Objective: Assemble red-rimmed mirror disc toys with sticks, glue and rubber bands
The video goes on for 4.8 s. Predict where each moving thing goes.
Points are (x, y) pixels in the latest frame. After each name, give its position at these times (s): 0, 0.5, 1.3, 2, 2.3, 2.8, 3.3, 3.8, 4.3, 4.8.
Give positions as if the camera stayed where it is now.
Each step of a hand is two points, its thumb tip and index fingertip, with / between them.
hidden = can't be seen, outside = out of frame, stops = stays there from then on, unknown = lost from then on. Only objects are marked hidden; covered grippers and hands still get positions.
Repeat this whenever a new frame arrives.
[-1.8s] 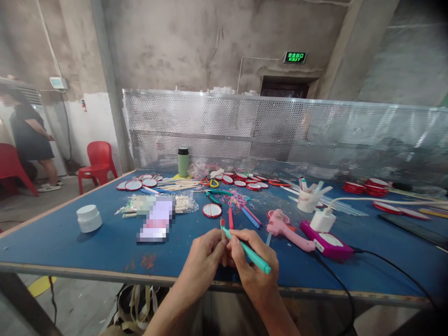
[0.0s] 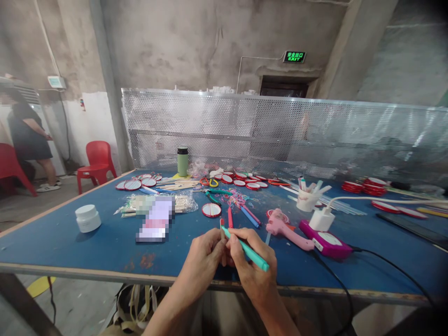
teal marker pen: (246, 249) (248, 249) (254, 249) (256, 246) (262, 246) (255, 249) stops
left hand: (228, 236)/(227, 255) (230, 236)/(227, 255) (232, 236)/(228, 252) (235, 238)/(230, 247) (235, 240)/(231, 247) (236, 241)/(232, 249) stops
right hand: (234, 237)/(228, 237) (236, 237)/(229, 237) (241, 236)/(235, 237) (246, 234)/(238, 234) (252, 232)/(245, 237) (246, 238)/(238, 240) stops

